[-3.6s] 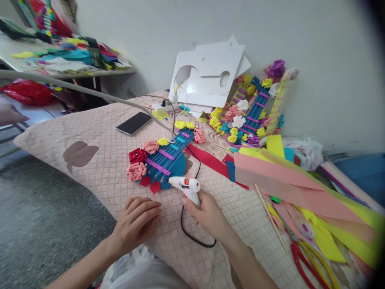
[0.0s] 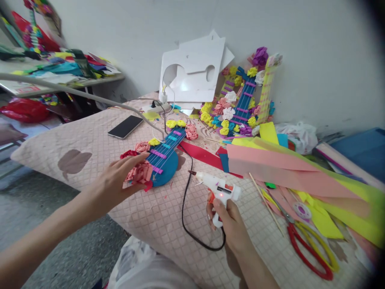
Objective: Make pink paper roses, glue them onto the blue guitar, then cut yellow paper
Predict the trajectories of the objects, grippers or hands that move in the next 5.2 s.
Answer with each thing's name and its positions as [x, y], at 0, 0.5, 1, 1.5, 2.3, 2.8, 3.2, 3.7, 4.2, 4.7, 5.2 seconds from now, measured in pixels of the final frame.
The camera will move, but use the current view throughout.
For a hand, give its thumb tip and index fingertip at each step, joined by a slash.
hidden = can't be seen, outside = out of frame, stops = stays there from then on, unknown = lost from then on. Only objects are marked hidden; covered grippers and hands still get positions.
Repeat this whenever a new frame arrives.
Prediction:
white hot glue gun: [220, 189] [220, 188] [220, 189] [220, 188] [220, 188] [220, 188] [220, 187] [227, 155] [222, 150] stops
pink paper rose: [142, 173] [142, 182] stops
left hand: [145, 183]/[148, 156] [143, 187]/[146, 173] [141, 185]/[146, 177] [141, 183]/[148, 175] [138, 187]/[147, 178] stops
right hand: [215, 199]/[208, 204] [214, 198]/[209, 204] [214, 199]/[209, 207] [213, 198]/[211, 215] [214, 198]/[208, 205] [214, 198]/[208, 204] [215, 196]/[207, 199] [222, 161]/[221, 161] [216, 156]/[219, 156] [213, 165]/[214, 166] [146, 169]/[147, 172]

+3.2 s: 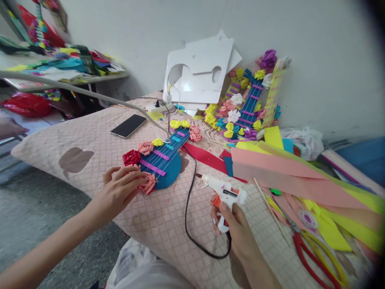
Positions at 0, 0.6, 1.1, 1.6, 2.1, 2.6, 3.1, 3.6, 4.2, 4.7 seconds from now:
white hot glue gun: [227, 193] [233, 159] [227, 153] stops
right hand: [221, 202]/[212, 204] [228, 164]/[226, 164] [221, 159]/[223, 159] [219, 169]/[219, 170] [149, 170]/[150, 173] [219, 145]/[218, 149] [190, 173]/[186, 179] [162, 185]/[160, 186] [173, 182]/[174, 186] [290, 166]/[290, 167]

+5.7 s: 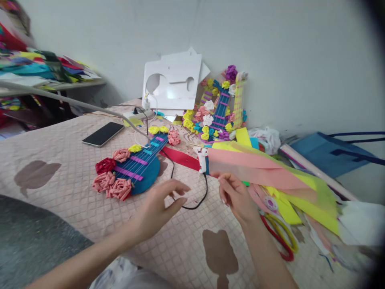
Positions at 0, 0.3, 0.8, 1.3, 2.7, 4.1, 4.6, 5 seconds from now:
white hot glue gun: [202, 157] [202, 157] [202, 157] [202, 157] [202, 157] [202, 157] [201, 150] [198, 141]
left hand: [183, 197]/[188, 191] [220, 187]/[219, 180] [207, 172]/[204, 185] [213, 181]/[214, 183] [206, 200]/[211, 196] [197, 208]/[204, 211] [190, 214]/[205, 201] [199, 206]/[209, 199]
right hand: [221, 178]/[221, 183] [224, 182]/[223, 186] [236, 180]/[224, 176] [221, 187]/[220, 177] [256, 172]/[254, 176] [218, 144]/[214, 147] [201, 158]/[200, 157] [198, 146]/[199, 145]

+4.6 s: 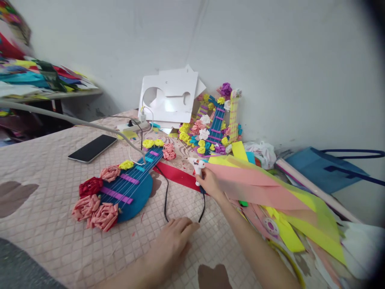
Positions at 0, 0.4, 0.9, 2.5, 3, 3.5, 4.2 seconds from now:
white hot glue gun: [197, 167] [195, 156] stops
pink paper rose: [105, 216] [105, 216] [105, 216] [104, 193] [103, 189] stops
blue paper guitar: [131, 185] [131, 185] [131, 185] [133, 173] [130, 171] stops
left hand: [184, 245]/[201, 229] [195, 236]/[206, 227] [188, 230]/[203, 213] [162, 154]/[160, 148] [190, 207]/[200, 200] [216, 225]/[207, 227] [212, 221]/[206, 219]
right hand: [197, 176]/[197, 174] [194, 162]/[196, 160] [196, 161]/[196, 156] [232, 211]/[225, 214] [221, 210]/[215, 210] [223, 208]/[217, 210] [246, 208]/[243, 213]

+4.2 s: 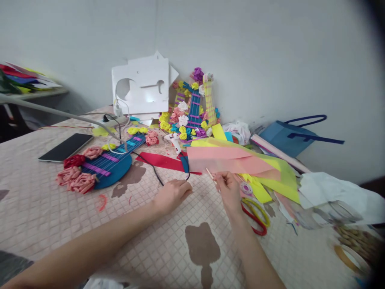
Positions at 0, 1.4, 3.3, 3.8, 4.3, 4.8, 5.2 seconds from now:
large yellow paper sheet: [271, 162] [271, 162] [237, 143] [238, 139] [274, 159] stops
pink paper sheet: [229, 160] [229, 160] [229, 160] [229, 160] [228, 159] [234, 165] [234, 165]
left hand: [192, 191]/[189, 191] [198, 213]/[199, 216] [201, 218]/[197, 218] [200, 217]/[198, 218] stops
right hand: [219, 174]/[218, 179] [247, 156]/[246, 156] [245, 142]/[245, 139] [250, 142]/[249, 136] [243, 155]/[243, 152] [248, 155]/[253, 159] [229, 154]/[229, 151]

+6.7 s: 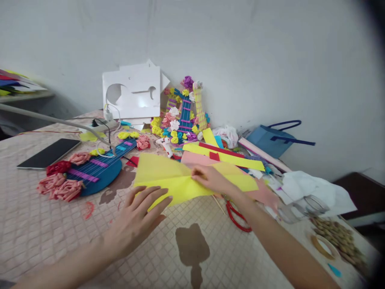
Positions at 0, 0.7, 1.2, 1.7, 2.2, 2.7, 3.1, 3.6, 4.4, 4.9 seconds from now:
large yellow paper sheet: [183, 181] [162, 210] [158, 211] [158, 211] [161, 220] [167, 229] [169, 227] [170, 228] [172, 235] hidden
red and yellow scissors: [237, 214] [237, 214] [245, 216] [248, 205] [249, 195] [246, 196] stops
left hand: [160, 210]/[170, 201] [112, 238]/[132, 225] [175, 243]/[176, 245] [183, 245]/[183, 243] [187, 262]/[184, 265] [171, 262]/[171, 270] [124, 252]/[138, 234] [101, 267]/[118, 246] [88, 270]/[105, 256] unknown
right hand: [194, 178]/[193, 180] [238, 201]/[239, 203] [239, 206]/[241, 209] [250, 201]/[250, 203] [252, 192]/[253, 194] [249, 193]/[249, 192] [219, 252]/[212, 239] outside/[213, 271] unknown

